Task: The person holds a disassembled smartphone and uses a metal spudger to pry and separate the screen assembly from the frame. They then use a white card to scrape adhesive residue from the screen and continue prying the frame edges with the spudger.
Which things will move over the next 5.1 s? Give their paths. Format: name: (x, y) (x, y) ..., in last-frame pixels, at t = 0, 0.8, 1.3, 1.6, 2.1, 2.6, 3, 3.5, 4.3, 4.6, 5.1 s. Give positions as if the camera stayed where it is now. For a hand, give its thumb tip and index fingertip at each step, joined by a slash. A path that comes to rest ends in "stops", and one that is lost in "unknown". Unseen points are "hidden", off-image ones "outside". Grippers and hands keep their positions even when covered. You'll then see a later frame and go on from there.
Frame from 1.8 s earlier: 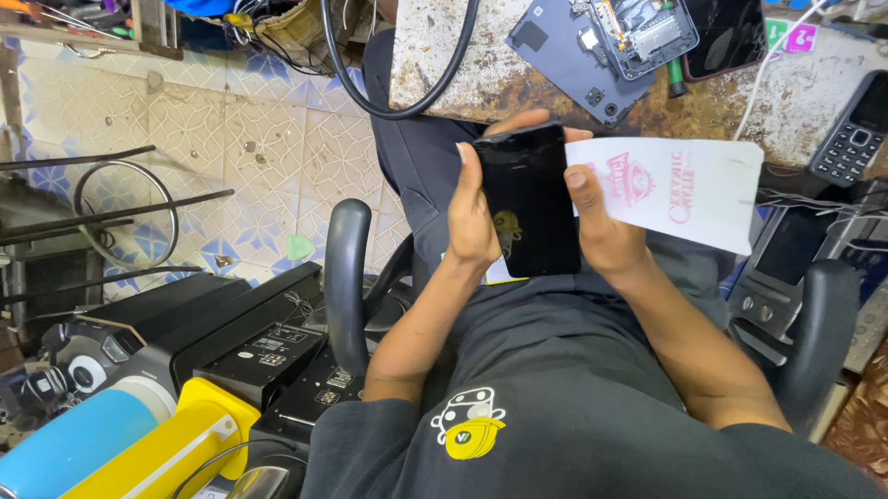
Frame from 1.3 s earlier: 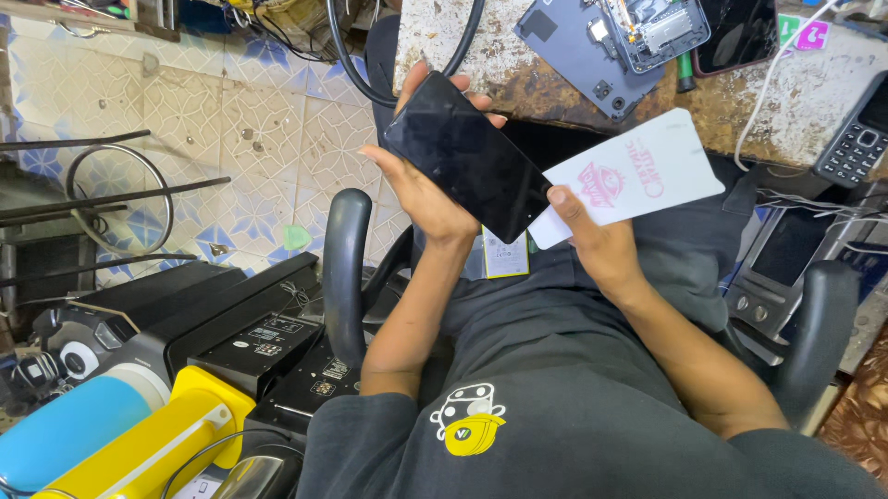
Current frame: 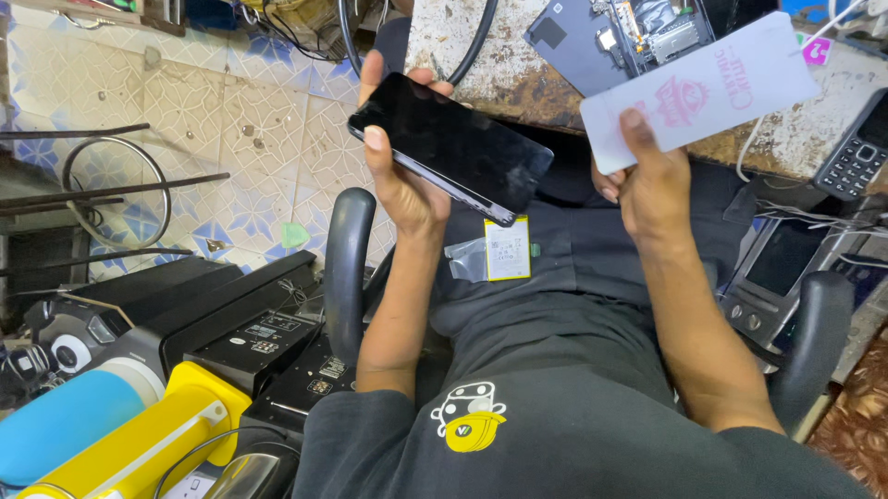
smartphone frame with circuit boards: (444, 161) (490, 170) (512, 173) (520, 174) (519, 184) (518, 168) (532, 145) (531, 148) (546, 148) (545, 145) (531, 151)
phone screen assembly: (452, 146) (509, 163) (536, 170) (537, 168) (543, 174) (524, 158) hidden hidden hidden (577, 134) (550, 136)
white card with pink print: (699, 93) (554, 68) stops
left hand: (380, 139)/(379, 67) (478, 141)/(423, 84) (528, 162)/(469, 75) (531, 172)/(485, 77) (509, 161)/(491, 79) (495, 142)/(466, 81) (518, 154)/(499, 114) (529, 166)/(529, 156) (506, 151)/(489, 96) (580, 186)/(511, 93) (544, 182)/(515, 94)
right hand: (622, 123)/(609, 133) (545, 168)/(538, 123) (533, 199)/(533, 137) (541, 195)/(537, 143) (539, 183)/(532, 146) (542, 158)/(510, 143) (570, 138)/(561, 125) (573, 143)/(569, 130) (572, 144)/(583, 129) (572, 156)/(579, 138) (552, 184)/(568, 147)

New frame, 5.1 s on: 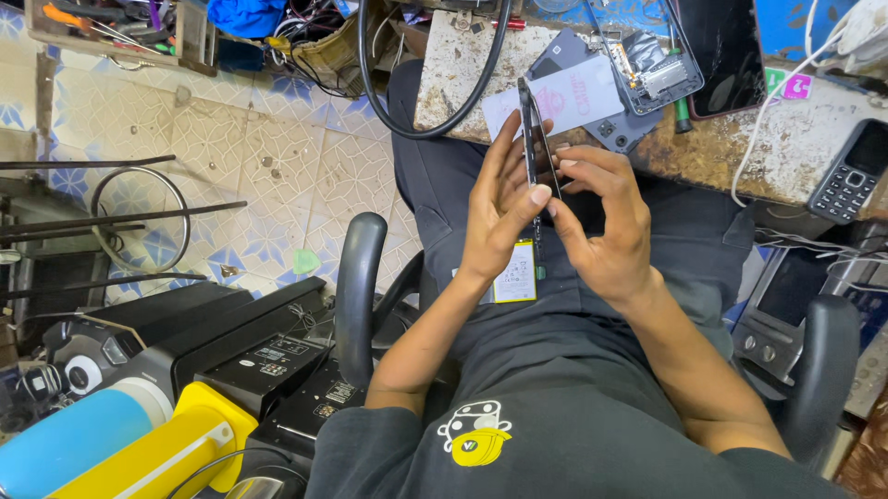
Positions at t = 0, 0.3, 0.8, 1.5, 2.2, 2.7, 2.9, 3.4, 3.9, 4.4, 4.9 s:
smartphone frame with circuit boards: (531, 173) (533, 164) (551, 175) (471, 172) (452, 174) (445, 173) (451, 178) (454, 192) (472, 206) (480, 207) (496, 223)
metal tweezers (spudger): hidden hidden hidden hidden hidden hidden hidden (578, 134) (593, 174) (579, 157) (604, 166)
left hand: (543, 201)/(516, 123) (562, 204)/(506, 123) (523, 199)/(523, 153) (479, 171)/(479, 118) (476, 182)/(469, 119) (469, 181)/(467, 116) (472, 185)/(475, 120) (475, 198)/(483, 134) (497, 216)/(504, 148) (508, 213)/(524, 163) (510, 231)/(542, 171)
right hand: (551, 203)/(564, 168) (569, 195)/(559, 179) (592, 182)/(584, 163) (565, 149)/(563, 143) unknown

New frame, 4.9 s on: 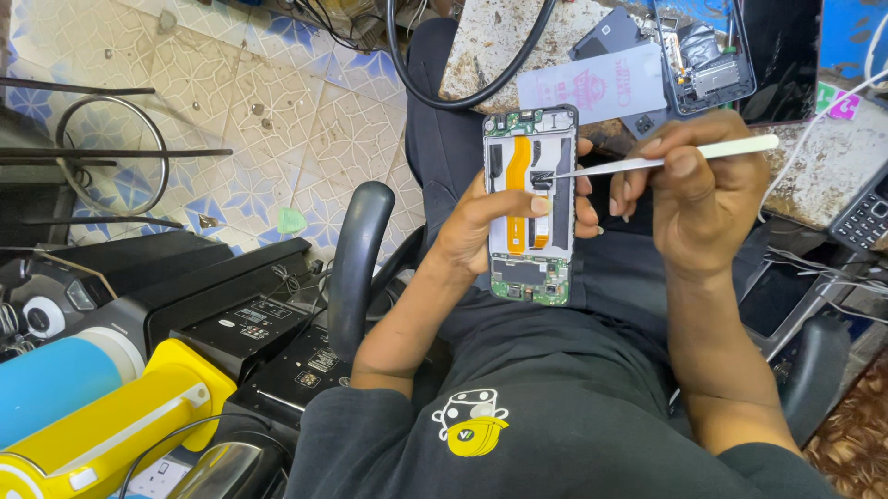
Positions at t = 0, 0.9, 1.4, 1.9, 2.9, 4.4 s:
smartphone frame with circuit boards: (530, 205) (539, 220) (544, 225) (558, 234) (561, 264) (565, 261)
metal tweezers (spudger): (666, 159) (681, 189) (637, 225) (601, 254) (597, 281) (597, 266)
left hand: (548, 216)/(586, 155) (551, 226)/(595, 165) (556, 235)/(597, 206) (569, 249)/(589, 201) (580, 281)/(604, 232) (583, 276)/(601, 233)
right hand: (677, 158)/(660, 158) (701, 196)/(669, 185) (758, 263)/(710, 234) (612, 228)/(586, 219) (596, 272)/(605, 247) (611, 252)/(595, 246)

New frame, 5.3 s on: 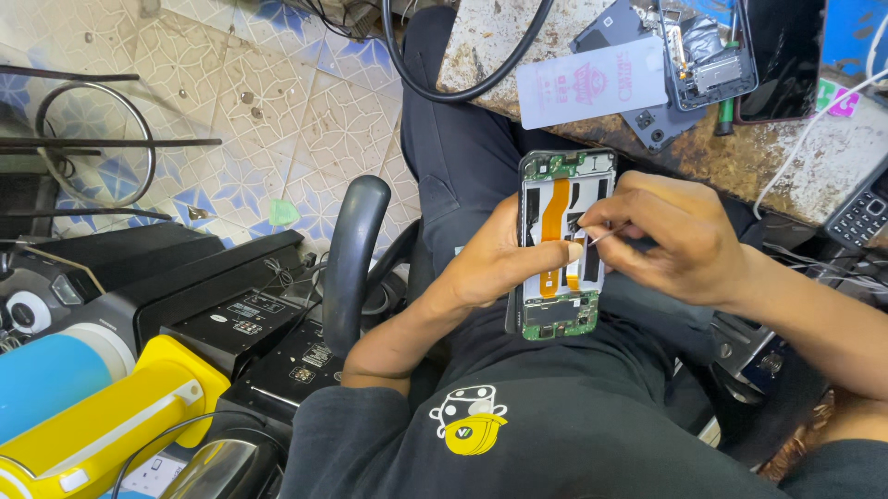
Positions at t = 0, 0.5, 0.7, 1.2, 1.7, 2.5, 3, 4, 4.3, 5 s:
smartphone frame with circuit boards: (563, 245) (560, 246) (563, 247) (561, 243) (543, 196) (541, 186) (544, 190) (541, 194) (567, 187) (602, 177)
phone screen assembly: hidden hidden hidden hidden hidden (559, 183) (558, 189) (566, 190) (605, 179) (657, 179)
metal tweezers (spudger): (605, 234) (603, 235) (604, 227) (649, 194) (662, 178) hidden hidden hidden hidden hidden
left hand: (580, 254)/(585, 234) (570, 257)/(575, 243) (572, 256)/(578, 242) (580, 262)/(591, 227) (502, 175)/(576, 146) (510, 142)/(517, 95) (571, 170)/(540, 89) (562, 170)/(544, 88) (537, 145)/(535, 115) (597, 213)/(600, 220)
right hand: (590, 234)/(595, 225) (585, 226)/(584, 231) (593, 215)/(591, 217) (608, 206)/(605, 208) (620, 191)/(603, 190) (559, 226)/(522, 203) (555, 241)/(536, 202) (571, 241)/(549, 200) (612, 209)/(568, 226) (647, 218)/(587, 192)

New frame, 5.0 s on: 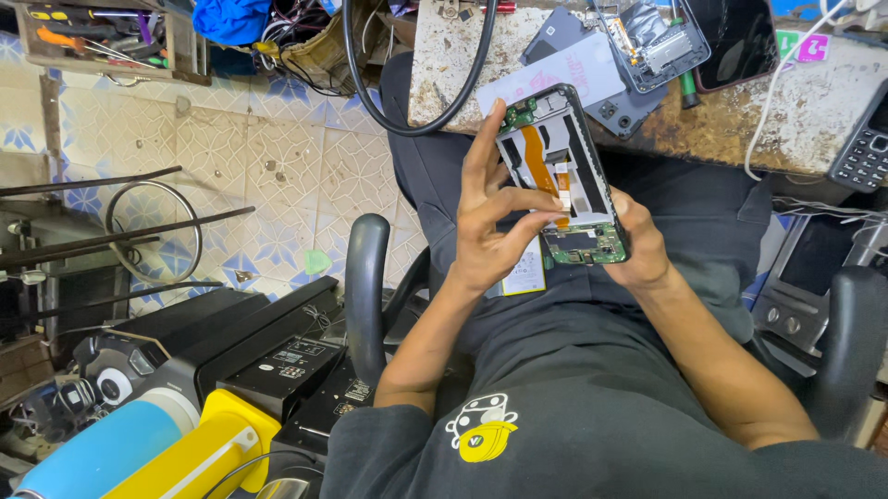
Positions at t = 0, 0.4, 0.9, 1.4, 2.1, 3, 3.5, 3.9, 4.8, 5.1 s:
smartphone frame with circuit boards: (561, 176) (544, 180) (532, 189) (519, 183) (396, 172) (495, 178) (530, 207) (583, 232) (603, 246) (602, 245)
phone screen assembly: (599, 169) (592, 188) (563, 175) (580, 170) (661, 148) (653, 55) (618, 111) stops
metal tweezers (spudger): hidden hidden hidden hidden hidden (729, 37) (744, 261) (608, 279) (620, 274) (629, 297)
left hand: (555, 211)/(559, 216) (501, 189)/(499, 189) (585, 217)/(526, 149) (559, 215)/(485, 136) (392, 191)/(363, 125) (458, 197)/(473, 102) (453, 171)/(529, 99) (520, 196)/(596, 151) (540, 211)/(610, 199) (545, 205)/(614, 182)
right hand: (618, 205)/(560, 192) (593, 211)/(543, 189) (572, 239)/(547, 197) (596, 222)/(573, 177) (671, 206)/(634, 165) (697, 66)/(712, 36) (819, 272)/(707, 215) (592, 282)/(609, 275) (601, 265)/(596, 261) (609, 283)/(597, 284)

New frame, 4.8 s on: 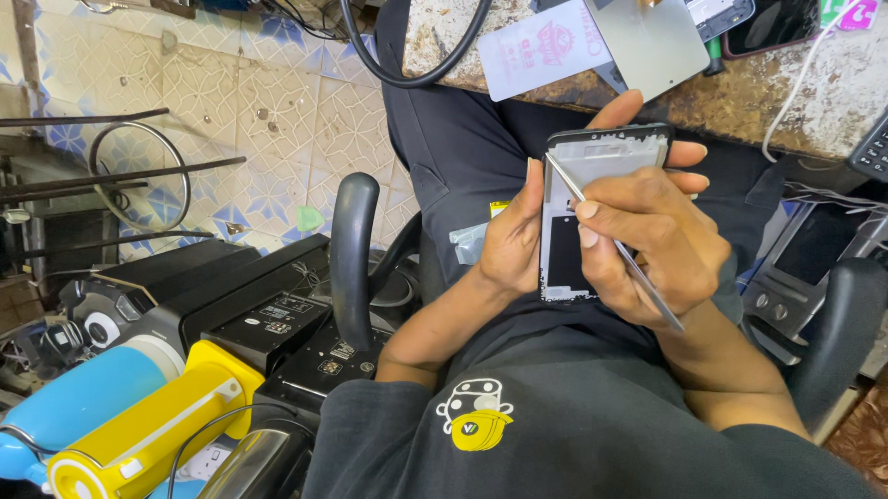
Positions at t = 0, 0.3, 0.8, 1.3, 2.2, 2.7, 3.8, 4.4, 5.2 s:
smartphone frame with circuit boards: (601, 212) (600, 211) (573, 184) (547, 156) (537, 152) (478, 145) (462, 143) (470, 144) (475, 146)
metal tweezers (spudger): (615, 241) (622, 267) (599, 275) (591, 284) (631, 267) (619, 242) (677, 283) (654, 264) (658, 258)
left hand: (536, 169)/(614, 160) (542, 162)/(620, 141) (513, 132)/(595, 71) (479, 112)/(543, 51) (482, 103)/(577, 83) (395, 131)/(462, 62) (410, 190)/(537, 118) (422, 194)/(529, 119) (433, 204)/(536, 123)
right hand: (595, 230)/(591, 225) (603, 250)/(589, 251) (573, 244)/(569, 261) (560, 259)/(556, 274) (594, 256)/(589, 273) (603, 224)/(578, 224) (685, 294)/(601, 258) (642, 272)/(607, 248) (640, 270)/(617, 239)

